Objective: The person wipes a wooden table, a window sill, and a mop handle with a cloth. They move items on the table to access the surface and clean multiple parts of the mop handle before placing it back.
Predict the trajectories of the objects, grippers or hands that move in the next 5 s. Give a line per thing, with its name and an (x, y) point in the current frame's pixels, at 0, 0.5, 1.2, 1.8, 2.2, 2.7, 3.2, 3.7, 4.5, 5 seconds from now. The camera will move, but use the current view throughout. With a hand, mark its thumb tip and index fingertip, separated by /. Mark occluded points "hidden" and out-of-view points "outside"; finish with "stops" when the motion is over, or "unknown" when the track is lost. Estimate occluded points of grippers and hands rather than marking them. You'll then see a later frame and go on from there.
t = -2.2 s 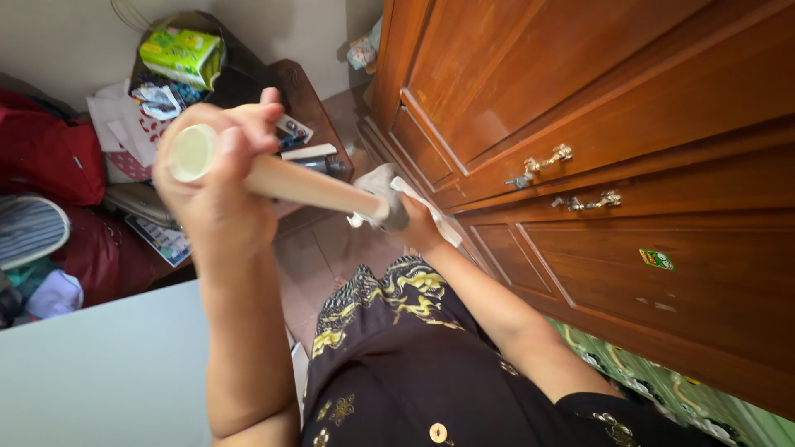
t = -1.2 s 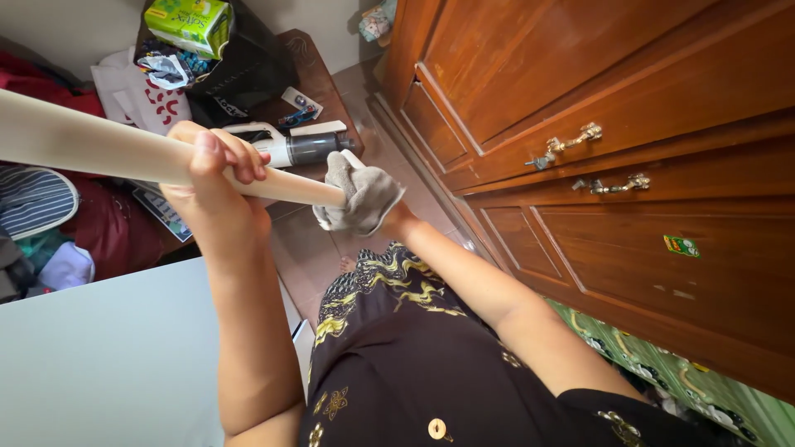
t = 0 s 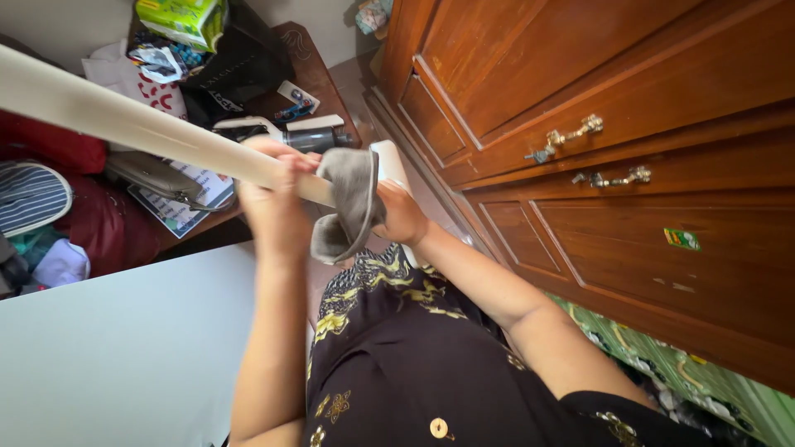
white vacuum wand with floor head: (217, 154) (212, 174) (217, 181) (224, 191) (231, 187) (237, 195) (243, 184) (244, 173) (239, 166) (243, 163)
grey cloth: (352, 201) (398, 190) (419, 133) (420, 112) (444, 118) (401, 137) (436, 159) (425, 168) (398, 173) (428, 156)
left hand: (294, 154)/(286, 154) (244, 152)/(257, 171) (227, 161)/(242, 179) (264, 180)/(270, 199) (268, 179)/(271, 195) (270, 193)/(273, 205) (190, 177)/(210, 188) (191, 151)/(211, 167) (192, 131)/(214, 152) (215, 125)/(237, 151)
right hand: (360, 218)/(354, 185) (397, 197)/(398, 170) (416, 140)/(406, 145) (401, 129)/(410, 116) (435, 147)/(432, 133) (397, 157)/(401, 152) (424, 172)/(421, 156) (402, 180)/(406, 160) (391, 196)/(396, 172) (407, 165)/(409, 146)

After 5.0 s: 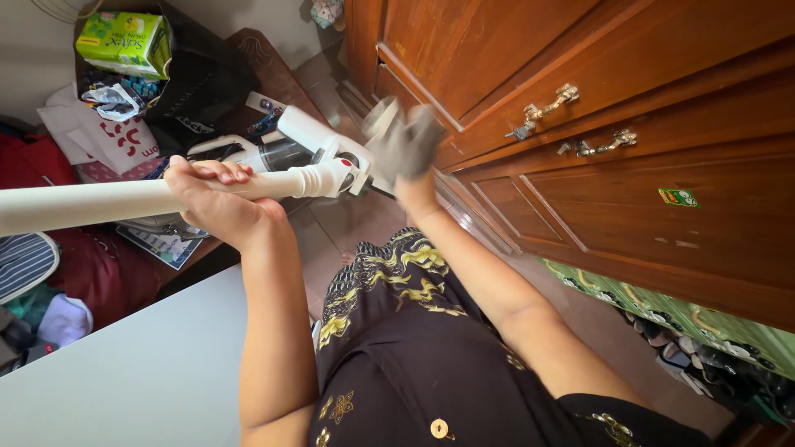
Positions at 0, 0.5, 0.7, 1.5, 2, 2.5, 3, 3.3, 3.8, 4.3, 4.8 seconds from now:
white vacuum wand with floor head: (211, 191) (222, 166) (228, 174) (238, 183) (241, 185) (231, 205) (217, 177) (210, 174) (206, 178) (202, 148) (201, 135)
grey cloth: (402, 140) (416, 137) (396, 117) (409, 122) (380, 127) (340, 99) (377, 115) (389, 111) (392, 101) (343, 150) (376, 122)
left hand: (174, 161)/(202, 181) (172, 144)/(196, 153) (191, 149)/(218, 154) (195, 159)/(229, 177) (186, 165)/(214, 184) (207, 198)/(223, 217) (328, 196)/(311, 181) (332, 196)/(317, 169) (332, 197)/(299, 156) (328, 190)/(308, 167) (325, 185)/(305, 163)
right hand: (383, 155)/(381, 135) (389, 169)/(387, 159) (381, 152)/(384, 134) (390, 160)/(391, 140) (379, 162)/(387, 169) (334, 158)/(354, 101) (368, 118)/(370, 115) (382, 108)/(378, 113) (395, 99)/(389, 99) (345, 199)/(354, 148) (368, 80)/(383, 109)

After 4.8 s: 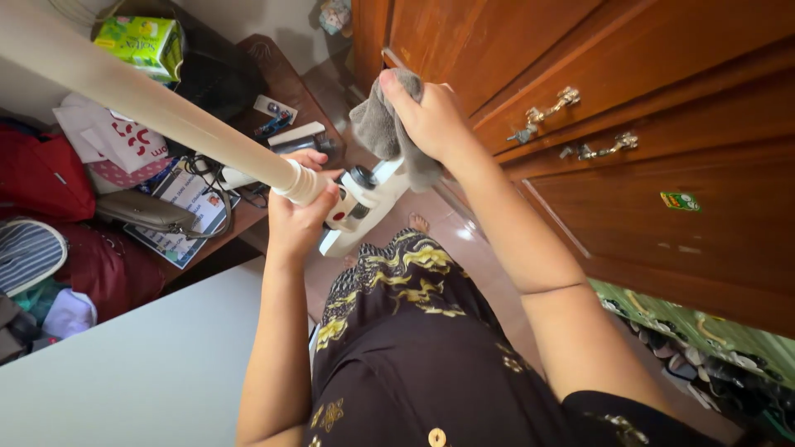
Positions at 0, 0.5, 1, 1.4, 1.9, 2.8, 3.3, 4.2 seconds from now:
white vacuum wand with floor head: (211, 138) (208, 137) (201, 132) (181, 136) (181, 144) (204, 148) (224, 159) (233, 131)
grey cloth: (385, 124) (380, 120) (370, 116) (374, 132) (347, 142) (382, 175) (367, 166) (424, 169)
left hand: (334, 187)/(314, 166) (338, 184)/(317, 165) (323, 168)/(303, 150) (281, 136)/(261, 130) (257, 111)/(247, 116) (279, 113)/(268, 115) (303, 120)/(293, 120) (353, 159)/(335, 143)
right hand: (378, 82)/(392, 110) (356, 119)/(378, 124) (359, 91)/(377, 100) (363, 184)/(392, 133) (343, 232)/(345, 184) (370, 183)/(358, 176) (376, 135)/(346, 124) (370, 152)/(376, 136)

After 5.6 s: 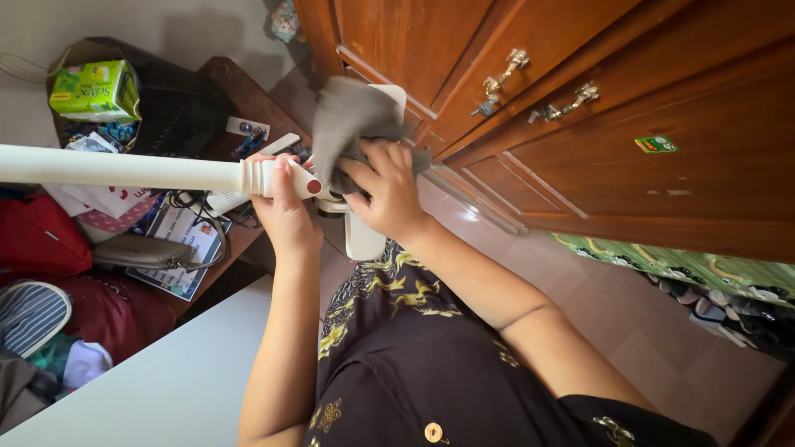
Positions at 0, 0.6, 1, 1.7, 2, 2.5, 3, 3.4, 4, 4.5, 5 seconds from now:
white vacuum wand with floor head: (199, 175) (198, 183) (198, 180) (196, 181) (192, 185) (204, 184) (214, 177) (206, 187) (193, 208) (172, 214) (170, 197)
grey cloth: (352, 124) (355, 141) (358, 144) (366, 187) (392, 174) (397, 141) (364, 111) (390, 96) (374, 248) (374, 191) (371, 128)
left hand: (282, 163)/(275, 159) (287, 173)/(278, 170) (286, 169)/(279, 169) (272, 160)/(262, 160) (262, 161)/(258, 160) (277, 174)/(273, 172) (293, 178)/(281, 173) (278, 175)/(269, 171) (250, 175)/(232, 172) (224, 178)/(218, 170) (224, 168)/(225, 161)
right hand: (353, 186)/(354, 161) (364, 191)/(376, 169) (373, 191)/(383, 170) (362, 234)/(365, 214) (377, 202)/(387, 184) (384, 183)/(390, 140) (340, 162)/(350, 151) (386, 93)/(388, 90) (371, 223)/(377, 212) (358, 216)/(361, 194) (350, 172)/(357, 154)

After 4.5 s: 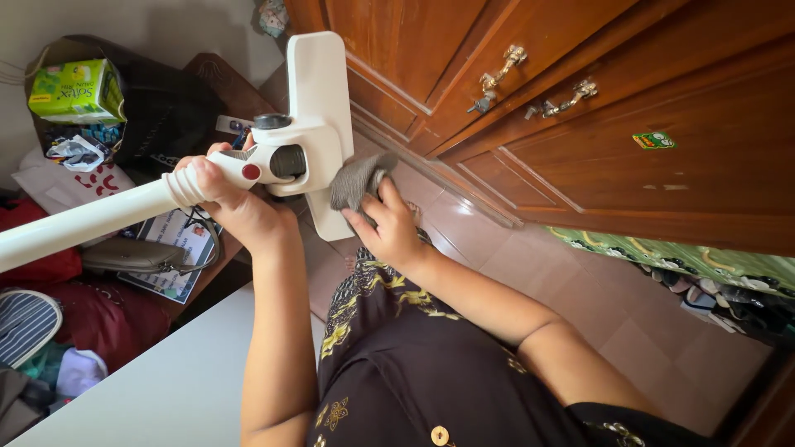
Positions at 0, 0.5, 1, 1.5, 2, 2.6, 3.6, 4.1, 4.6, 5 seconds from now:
white vacuum wand with floor head: (149, 200) (147, 183) (151, 176) (164, 176) (142, 190) (140, 188) (170, 179) (158, 159) (153, 143) (154, 101)
grey cloth: (360, 180) (357, 115) (349, 104) (327, 106) (345, 155) (365, 158) (392, 192) (403, 172) (306, 147) (305, 172)
left hand: (203, 164)/(198, 156) (203, 154)/(206, 147) (210, 150)/(212, 142) (241, 150)/(234, 148) (209, 150)/(202, 145) (204, 147)/(206, 143) (282, 147)/(243, 130) (275, 150)/(243, 125) (246, 167)/(264, 125) (254, 150)/(277, 120)
right hand: (344, 205)/(347, 183) (335, 160)/(343, 142) (339, 161)/(346, 139) (326, 173)/(335, 149) (332, 212)/(332, 191) (342, 203)/(357, 177) (382, 154)/(380, 145) (376, 173)/(392, 156) (297, 84)/(295, 98) (284, 118)/(289, 120)

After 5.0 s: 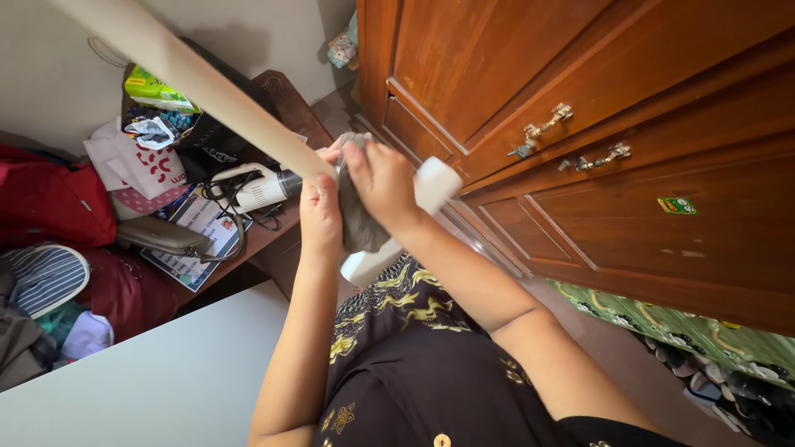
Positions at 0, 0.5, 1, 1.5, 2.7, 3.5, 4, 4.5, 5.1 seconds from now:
white vacuum wand with floor head: (242, 114) (266, 106) (254, 126) (286, 142) (261, 114) (315, 126) (363, 177) (375, 195) (370, 224)
grey cloth: (355, 199) (350, 194) (361, 223) (371, 217) (305, 101) (321, 120) (368, 101) (400, 138) (389, 159)
left hand: (319, 172)/(338, 148) (305, 174)/(295, 124) (288, 163)/(312, 158) (253, 145)/(304, 123) (306, 167)/(330, 137) (370, 181)/(359, 153) (379, 188)/(369, 177) (379, 218)/(374, 208) (380, 237)/(367, 229)
right hand: (349, 148)/(349, 150) (329, 193)/(343, 155) (339, 219)/(326, 186) (350, 201)/(333, 153) (284, 133)/(308, 103) (276, 127)/(289, 72) (343, 148)/(361, 100) (392, 188)/(404, 161) (413, 202)/(392, 182)

